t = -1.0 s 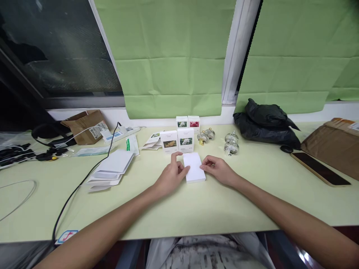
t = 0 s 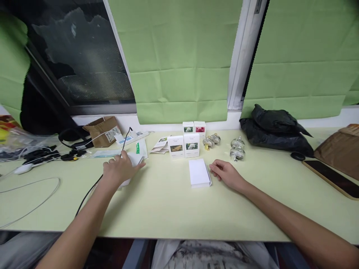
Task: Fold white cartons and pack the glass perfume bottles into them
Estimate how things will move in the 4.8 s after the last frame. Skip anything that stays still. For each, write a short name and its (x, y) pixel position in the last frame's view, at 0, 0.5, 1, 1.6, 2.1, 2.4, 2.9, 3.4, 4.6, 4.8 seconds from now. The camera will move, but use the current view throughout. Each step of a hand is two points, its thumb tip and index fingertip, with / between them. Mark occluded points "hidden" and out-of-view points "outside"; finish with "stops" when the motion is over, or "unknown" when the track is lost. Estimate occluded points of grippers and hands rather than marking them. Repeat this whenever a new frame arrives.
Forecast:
white folded cardboard insert: (132, 162) (134, 159) (181, 170) (191, 168) (198, 174) (197, 169) (202, 166) (203, 169) (197, 168) (197, 167)
left hand: (144, 163)/(124, 157) (141, 160)/(127, 155) (186, 173)/(178, 164) (194, 168)/(188, 156) (191, 169)/(192, 156) (179, 159)/(188, 155) (176, 172)/(188, 152) (205, 192)/(194, 157) (198, 173)/(194, 159) (197, 172)/(195, 163)
right hand: (210, 165)/(213, 173) (209, 165)/(213, 172) (205, 189)/(197, 172) (204, 177)/(205, 174) (203, 176)/(201, 174) (211, 166)/(207, 168) (212, 164)/(208, 161) (208, 168)/(211, 166) (210, 169)/(204, 162) (210, 168)/(205, 162)

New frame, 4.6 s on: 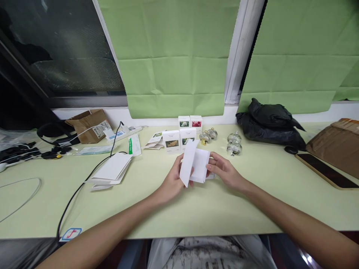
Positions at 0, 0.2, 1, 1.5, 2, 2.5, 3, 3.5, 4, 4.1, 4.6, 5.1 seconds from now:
white folded cardboard insert: (194, 164) (194, 163) (195, 160) (187, 161) (181, 169) (177, 171) stops
white perfume carton with yellow-brown picture: (172, 141) (172, 141) (172, 141) (172, 141) (172, 141) (172, 141) (172, 141) (172, 141) (172, 141) (172, 141) (171, 142) (165, 144)
left hand: (195, 169)/(190, 155) (194, 168)/(192, 159) (194, 172)/(187, 152) (185, 167)/(176, 148) (178, 172)/(178, 161) (164, 164)/(165, 164) (164, 168)/(166, 162) (164, 166)/(167, 163) (159, 136)/(157, 133) (166, 139)/(158, 128) (171, 149)/(166, 142) (166, 147)/(158, 145)
right hand: (208, 165)/(201, 158) (208, 164)/(202, 157) (210, 162)/(211, 160) (201, 177)/(201, 167) (200, 184)/(194, 172) (212, 164)/(207, 153) (209, 167)/(205, 156) (209, 167)/(205, 156) (209, 168)/(205, 156) (209, 168)/(205, 156) (209, 167)/(205, 156) (213, 160)/(208, 156)

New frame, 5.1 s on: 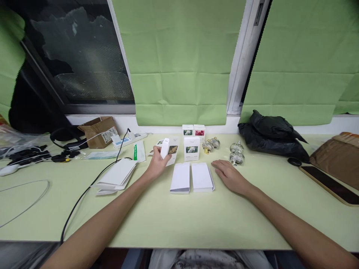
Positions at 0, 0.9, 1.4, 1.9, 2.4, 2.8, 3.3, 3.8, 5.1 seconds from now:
white folded cardboard insert: (181, 178) (181, 178) (181, 178) (181, 178) (181, 178) (182, 179) (178, 185) (175, 179) (183, 167)
left hand: (170, 154)/(162, 152) (165, 147)/(163, 145) (168, 151)/(163, 148) (173, 159)/(165, 150) (176, 173)/(172, 165) (182, 181)/(176, 179) (172, 185)/(174, 181) (171, 181)/(171, 174) (178, 171)/(180, 160)
right hand: (216, 169)/(211, 164) (217, 168)/(212, 166) (216, 169)/(212, 166) (216, 170)/(211, 167) (215, 169)/(210, 165) (214, 173)/(206, 169) (204, 186)/(196, 184) (185, 192)/(181, 188) (192, 172)/(187, 166)

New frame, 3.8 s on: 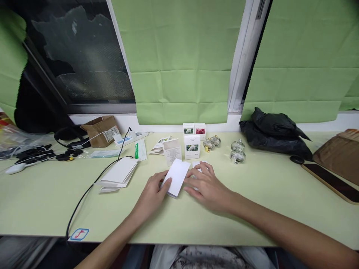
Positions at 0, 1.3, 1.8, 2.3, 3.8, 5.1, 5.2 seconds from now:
white folded cardboard insert: (176, 177) (184, 166) (187, 164) (185, 163) (178, 137) (171, 132) (170, 135)
white perfume carton with yellow-brown picture: (172, 151) (172, 151) (172, 151) (172, 151) (172, 151) (175, 158) (174, 159)
left hand: (171, 179)/(172, 172) (178, 169)/(181, 158) (185, 183)/(184, 159) (182, 178)/(182, 159) (177, 152)/(167, 132) (166, 155)/(170, 153) (166, 155)/(169, 154)
right hand: (186, 190)/(182, 186) (192, 170)/(187, 164) (192, 175)/(197, 170) (191, 178)/(192, 163) (184, 145)/(190, 145) (176, 139)/(177, 132) (177, 141)/(177, 134)

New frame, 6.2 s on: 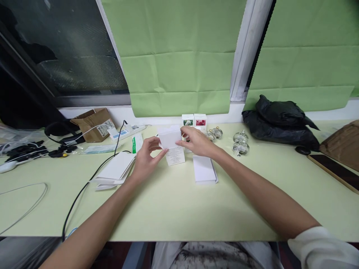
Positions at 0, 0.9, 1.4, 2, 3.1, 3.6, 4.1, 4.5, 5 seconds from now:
white folded cardboard insert: (171, 137) (173, 143) (173, 150) hidden hidden hidden hidden hidden hidden
white perfume carton with yellow-brown picture: (175, 155) (175, 155) (175, 157) (174, 158) (176, 163) (176, 162) (178, 158) stops
left hand: (167, 150)/(159, 141) (173, 157)/(164, 143) (181, 171)/(180, 155) (179, 175)/(179, 157) (174, 181)/(180, 161) (174, 180)/(178, 163) (173, 166)/(181, 158) (168, 162)/(181, 159) (169, 159)/(183, 155)
right hand: (177, 142)/(180, 139) (180, 146)/(175, 143) (181, 150)/(178, 152) (184, 157)/(184, 164) (190, 158)/(188, 170) (189, 158)/(183, 169) (192, 150)/(186, 157) (192, 152)/(187, 158) (190, 156)/(185, 162)

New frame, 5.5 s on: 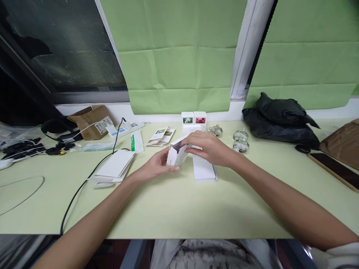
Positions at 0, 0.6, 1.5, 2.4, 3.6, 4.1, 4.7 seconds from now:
white perfume carton with yellow-brown picture: (178, 153) (179, 155) (176, 156) (176, 157) (177, 165) (177, 162) (180, 155)
left hand: (179, 170)/(180, 152) (181, 162)/(181, 152) (183, 170)/(183, 155) (168, 149)/(185, 148) (172, 158)/(184, 166) (170, 157)/(183, 164) (174, 159)/(184, 153)
right hand: (188, 150)/(181, 149) (188, 149)/(184, 149) (186, 143)/(183, 147) (186, 149)/(180, 143) (191, 154)/(185, 157) (188, 152)/(191, 149) (187, 152)/(189, 153)

